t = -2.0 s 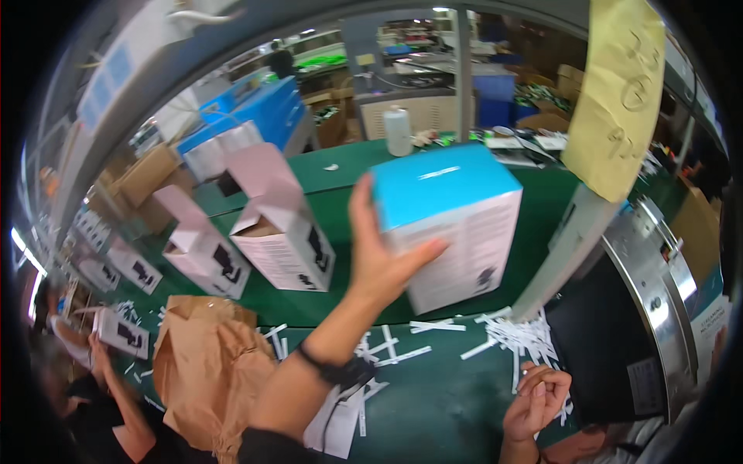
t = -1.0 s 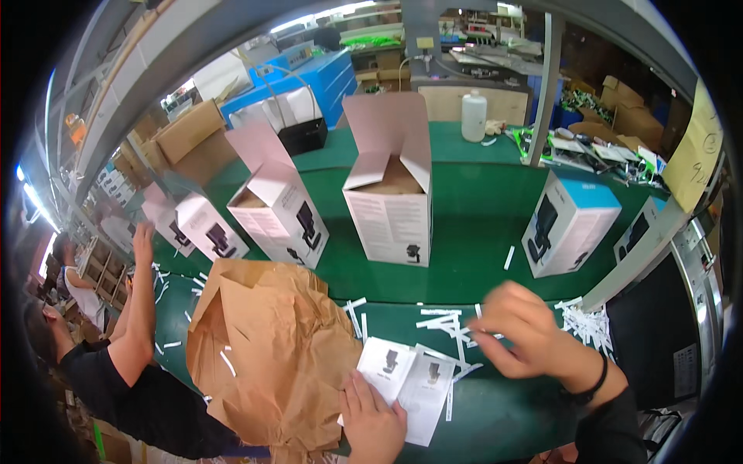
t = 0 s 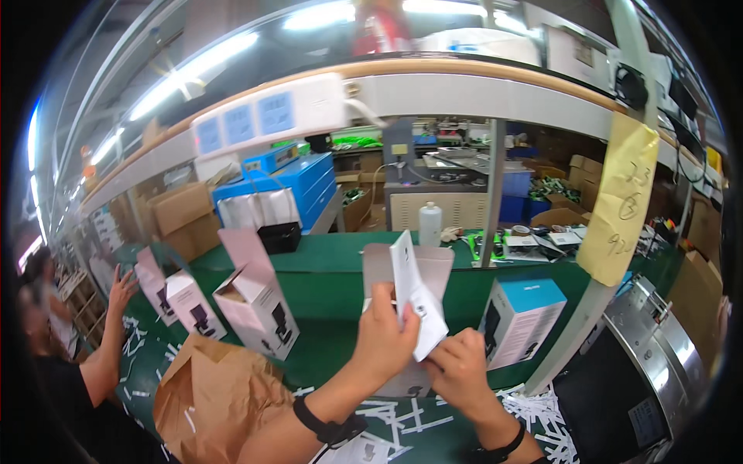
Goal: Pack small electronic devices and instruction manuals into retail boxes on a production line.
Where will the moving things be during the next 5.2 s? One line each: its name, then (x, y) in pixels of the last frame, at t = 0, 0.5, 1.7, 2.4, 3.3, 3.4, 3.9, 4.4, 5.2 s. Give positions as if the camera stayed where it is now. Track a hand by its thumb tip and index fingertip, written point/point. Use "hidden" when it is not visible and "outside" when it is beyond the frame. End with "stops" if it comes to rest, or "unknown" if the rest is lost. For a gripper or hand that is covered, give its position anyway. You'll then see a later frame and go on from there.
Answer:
white retail box with blue lid: (409, 331) (397, 325) (410, 329) (424, 340) (445, 339) (447, 341) (449, 340) (449, 336) (492, 331)
white instruction manual: (416, 296) (371, 268) hidden hidden hidden hidden hidden hidden hidden
left hand: (412, 305)/(397, 289) (368, 273)/(354, 259) (377, 304)/(381, 268) (424, 355)/(431, 331) (444, 351)/(442, 325) (443, 343)/(441, 319) (444, 352)/(442, 332) (444, 355)/(445, 333) (474, 349)/(486, 322)
right hand: (428, 362)/(426, 355) (426, 340)/(427, 321) (441, 330)/(447, 312) (446, 340)/(447, 343) (460, 349)/(470, 319) (460, 345)/(470, 318) (492, 341)/(488, 330) (472, 358)/(491, 332) (515, 327)/(517, 319)

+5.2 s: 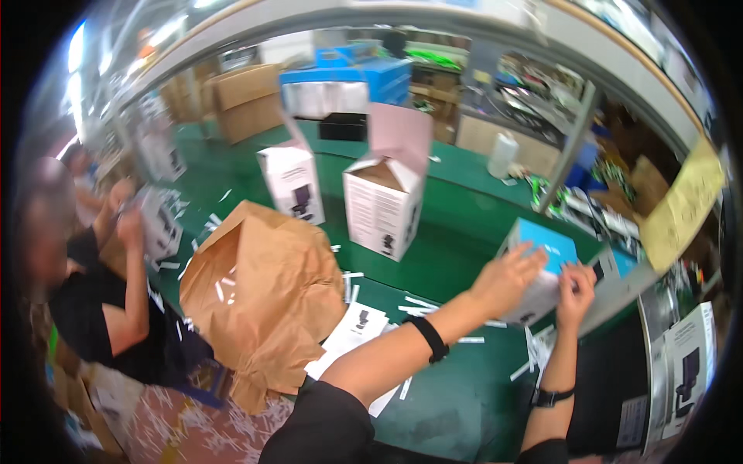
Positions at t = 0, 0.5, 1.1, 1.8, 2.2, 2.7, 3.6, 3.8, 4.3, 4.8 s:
white retail box with blue lid: (383, 203) (383, 203) (425, 230) (455, 235) (463, 225) (469, 231) (483, 249) (484, 253) (491, 251) (504, 252)
white instruction manual: hidden (348, 343) (352, 333) (472, 172) (432, 180) hidden hidden hidden hidden hidden
left hand: (523, 279)/(542, 257) (369, 362)/(359, 336) (359, 357)/(362, 342) (464, 192)/(464, 176) (423, 183)/(428, 159) (449, 213)/(443, 179) (465, 231)/(467, 205) (473, 265)/(467, 234) (480, 263)/(489, 235) (492, 263)/(500, 241)
right hand: (560, 275)/(563, 268) (415, 231)/(413, 208) (450, 245)/(459, 238) (473, 252)/(499, 224) (481, 245)/(506, 215) (501, 234)/(519, 209) (510, 248)/(528, 208) (493, 271)/(509, 230) (502, 273)/(518, 252) (514, 272)/(527, 254)

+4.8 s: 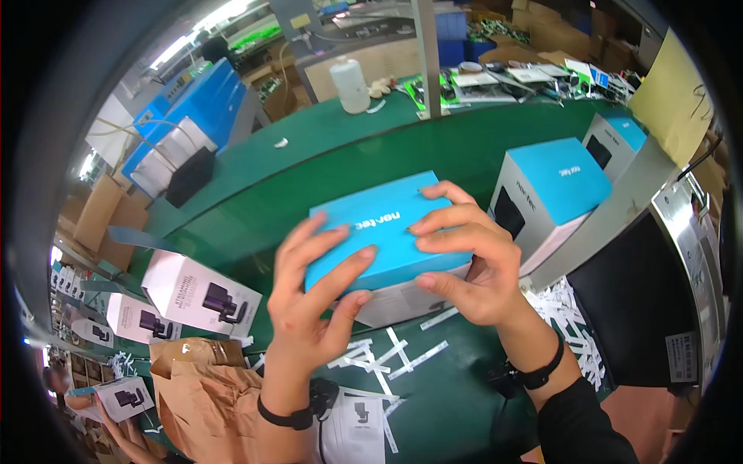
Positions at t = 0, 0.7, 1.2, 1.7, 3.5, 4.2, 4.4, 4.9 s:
white retail box with blue lid: (389, 249) (395, 246) (391, 234) (425, 217) (493, 237) stops
left hand: (374, 292)/(363, 254) (365, 316)/(351, 273) (363, 303)/(350, 276) (379, 253)/(379, 237) outside outside outside outside
right hand: (418, 283)/(422, 245) (452, 295)/(452, 260) (462, 275)/(443, 272) (417, 256)/(440, 231) outside (523, 430)/(523, 425) (497, 408)/(496, 402) (488, 403)/(490, 397)

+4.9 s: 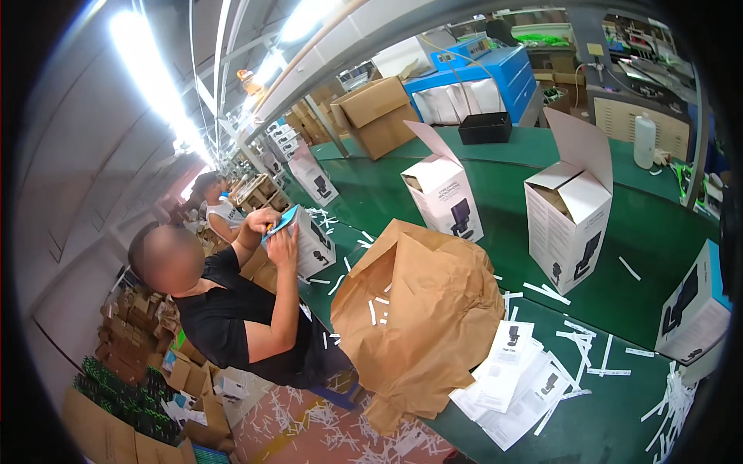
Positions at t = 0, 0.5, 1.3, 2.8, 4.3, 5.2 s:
white retail box with blue lid: (569, 226) (569, 226) (569, 226) (590, 214) (624, 223) (637, 197)
white instruction manual: (503, 364) (503, 364) (494, 359) (560, 147) (612, 173) (633, 167)
left hand: outside outside/(412, 462) (482, 371)/(478, 331) (560, 152)/(549, 134) (626, 199)/(622, 190) (655, 209)/(643, 194)
right hand: outside outside outside (594, 226)/(634, 194) (640, 222)/(670, 201) (650, 227)/(670, 209)

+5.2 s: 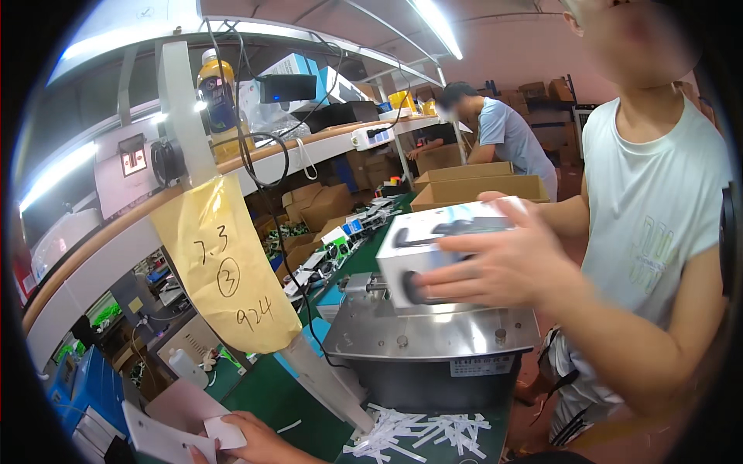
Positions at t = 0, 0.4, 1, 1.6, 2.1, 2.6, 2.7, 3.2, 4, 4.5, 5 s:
white retail box with blue lid: (203, 432) (237, 462) (267, 459) (258, 445) (264, 440) (274, 436) (278, 436) (266, 434) (266, 433) (271, 431) (277, 429)
white instruction manual: (166, 438) (188, 449) (258, 431) (181, 426) hidden hidden hidden hidden hidden hidden hidden
left hand: (199, 446)/(191, 440) (199, 455)/(198, 439) (240, 449)/(207, 429) (205, 440)/(169, 416) (218, 436)/(190, 415) (260, 445)/(214, 418) (275, 448)/(247, 422) (238, 436)/(202, 419) (253, 438)/(223, 423) (261, 441)/(242, 427) (264, 431)/(256, 427)
right hand: (219, 448)/(217, 417) (231, 443)/(239, 422) (259, 445)/(257, 421) (253, 420)/(259, 400) (258, 409)/(262, 388) (266, 403)/(264, 413) (270, 403)/(264, 409) (259, 408)/(243, 361) (266, 419)/(260, 398) (279, 413)/(273, 405) (284, 420)/(282, 408)

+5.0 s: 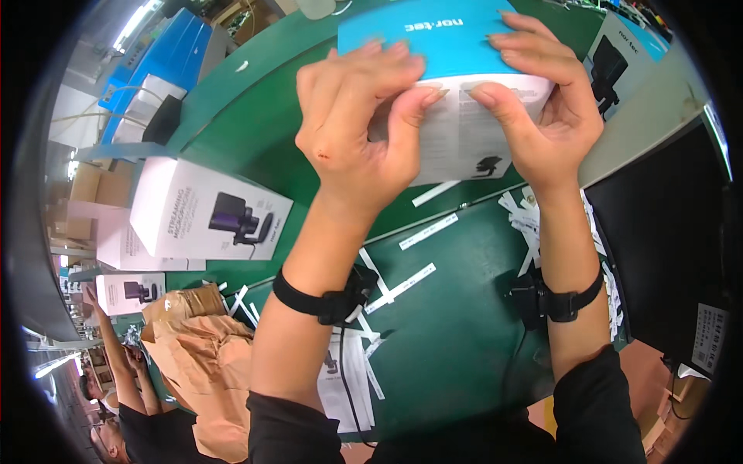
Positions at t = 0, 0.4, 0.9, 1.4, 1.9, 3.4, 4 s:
white retail box with blue lid: (447, 93) (461, 65) (540, 95) stops
white retail box with blue lid: (211, 212) (211, 212) (211, 212) (211, 212) hidden (269, 150) (287, 102)
left hand: (419, 81)/(411, 65) (400, 30)/outside unknown
right hand: (487, 84)/(505, 60) (515, 48)/(538, 20) (308, 372)/(319, 346) (279, 404)/(283, 369) (270, 443)/(290, 407) (243, 118)/(260, 12) (316, 55)/(295, 12)

